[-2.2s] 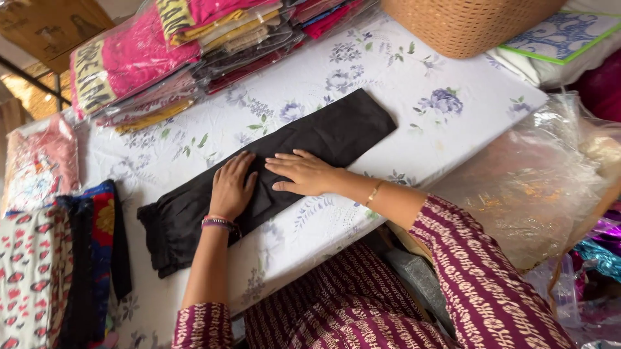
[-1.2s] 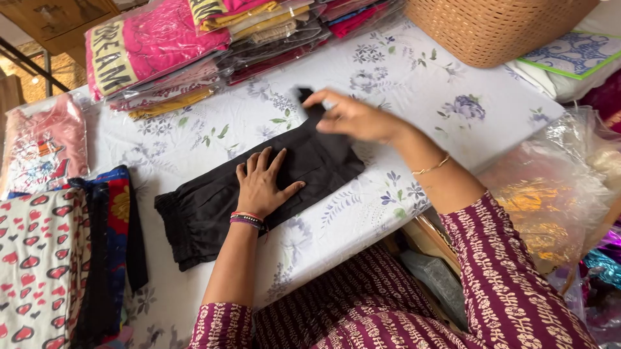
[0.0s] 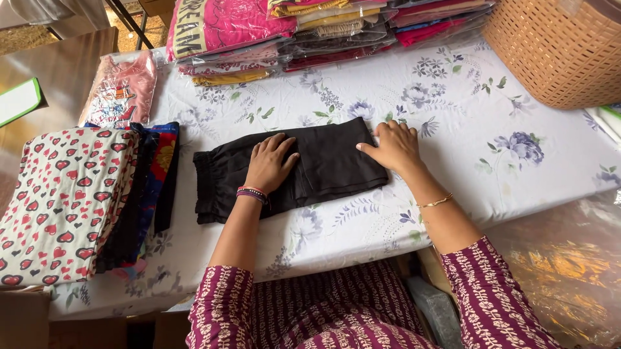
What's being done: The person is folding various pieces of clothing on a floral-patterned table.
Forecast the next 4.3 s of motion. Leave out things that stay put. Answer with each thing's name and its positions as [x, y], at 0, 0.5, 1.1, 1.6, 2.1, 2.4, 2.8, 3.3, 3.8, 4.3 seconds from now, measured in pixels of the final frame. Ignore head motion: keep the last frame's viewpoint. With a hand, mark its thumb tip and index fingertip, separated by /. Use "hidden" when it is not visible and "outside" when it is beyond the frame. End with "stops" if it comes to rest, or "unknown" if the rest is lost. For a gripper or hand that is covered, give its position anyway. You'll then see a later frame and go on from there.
black trousers: [296, 170] [294, 172] [296, 165] [344, 152] [310, 171] [306, 171] [309, 169] [308, 176] [304, 166] [62, 163]
left hand: [296, 156]/[292, 140] [312, 158]/[293, 168] [301, 171]/[294, 173] [330, 169]/[325, 141] [283, 145]/[278, 129] [283, 144]/[283, 118] [311, 156]/[297, 135] [280, 161]/[254, 152] [281, 151]/[282, 135] [34, 181]/[3, 171]
right hand: [358, 149]/[374, 132] [365, 128]/[370, 114] [363, 138]/[372, 110] [421, 104]/[412, 86] [317, 118]/[312, 92] [321, 159]/[316, 135] [311, 184]/[312, 147] [326, 163]/[324, 131] [350, 134]/[354, 114] [352, 141]/[352, 125]

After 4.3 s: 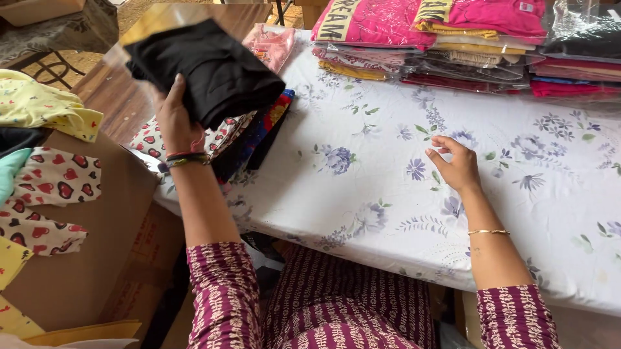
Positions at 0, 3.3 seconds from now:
black trousers: [204, 73] [228, 100]

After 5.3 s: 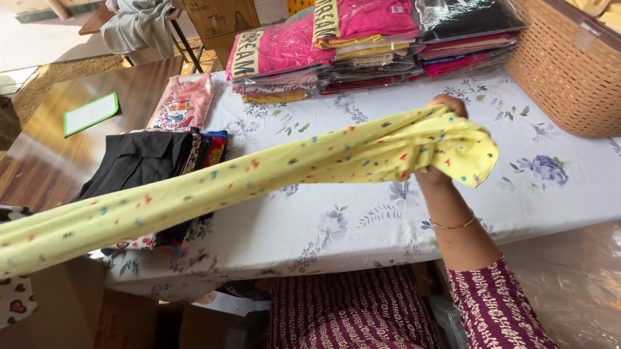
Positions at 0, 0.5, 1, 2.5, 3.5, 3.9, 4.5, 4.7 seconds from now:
yellow patterned pajama pants: [252, 176] [353, 221] [350, 228] [341, 230] [367, 153] [366, 155] [367, 157] [372, 154]
right hand: [408, 132]/[430, 110] [507, 122]/[528, 77] [383, 151]/[373, 130] [446, 154]/[440, 145] [407, 145]/[407, 132] stops

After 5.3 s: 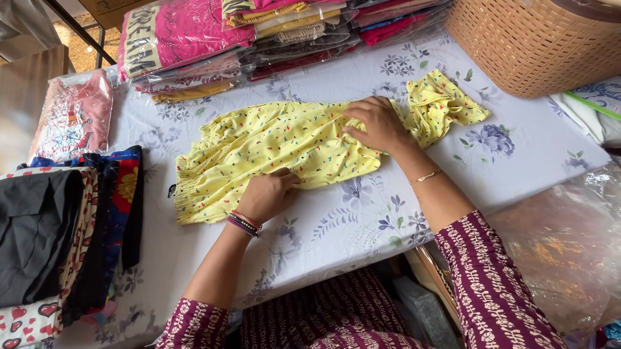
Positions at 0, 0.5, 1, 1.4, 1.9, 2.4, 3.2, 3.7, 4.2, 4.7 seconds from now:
yellow patterned pajama pants: [315, 145] [309, 126] [319, 126] [301, 133] [295, 161] [335, 135] [336, 125] [332, 126] [352, 122] [347, 117]
left hand: [296, 193]/[298, 182] [235, 146]/[227, 140] [236, 169]/[239, 159] [140, 155]/[138, 152] [70, 145]/[57, 135] [264, 207]/[265, 177] [255, 198]/[253, 182] [241, 173]/[234, 158] [255, 170]/[254, 162] [188, 151]/[183, 141]
right hand: [343, 132]/[345, 116] [348, 132]/[338, 123] [409, 88]/[401, 79] [367, 139]/[360, 115] [414, 97]/[410, 96] [387, 108]/[394, 81] [218, 111]/[207, 104] [232, 128]/[229, 118] [268, 144]/[269, 137] [282, 137]/[273, 129]

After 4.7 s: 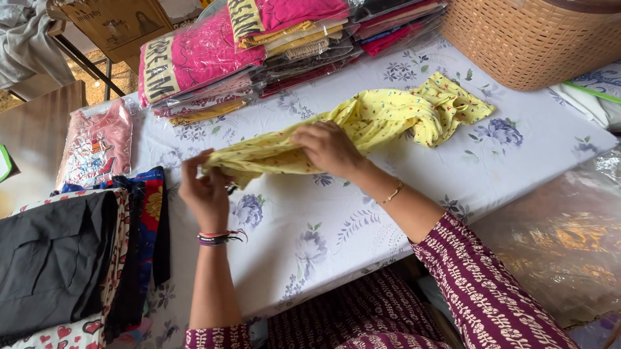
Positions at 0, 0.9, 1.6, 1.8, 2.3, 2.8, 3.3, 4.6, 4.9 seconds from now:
yellow patterned pajama pants: [364, 121] [308, 146] [302, 181] [313, 178] [310, 184] [288, 158] [324, 178] [260, 168] [259, 154]
left hand: [213, 166]/[208, 156] [158, 174]/[149, 172] [144, 170]/[123, 162] [179, 182]/[165, 173] [173, 181]/[164, 176] [87, 168]/[67, 165] [180, 187]/[181, 180] [163, 154]/[165, 150] [175, 149]/[168, 148]
right hand: [301, 146]/[291, 138] [328, 141]/[326, 145] [359, 133]/[354, 131] [356, 132]/[353, 133] [350, 146]/[353, 144] [409, 91]/[404, 86] [361, 115]/[353, 112] [357, 179]/[345, 164] [363, 113]/[362, 106]

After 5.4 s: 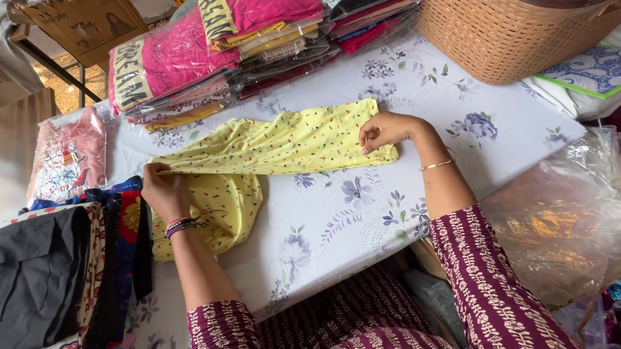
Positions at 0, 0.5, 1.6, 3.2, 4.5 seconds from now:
yellow patterned pajama pants: [257, 150] [250, 148] [388, 175] [359, 170] [356, 164]
left hand: [174, 175]/[166, 170] [173, 178]/[166, 173] [395, 224]/[379, 223] [210, 169]/[195, 162] [157, 158]/[134, 148]
right hand: [364, 154]/[365, 146] [365, 147]/[367, 142] [587, 91]/[563, 65] [524, 113]/[544, 106] unknown

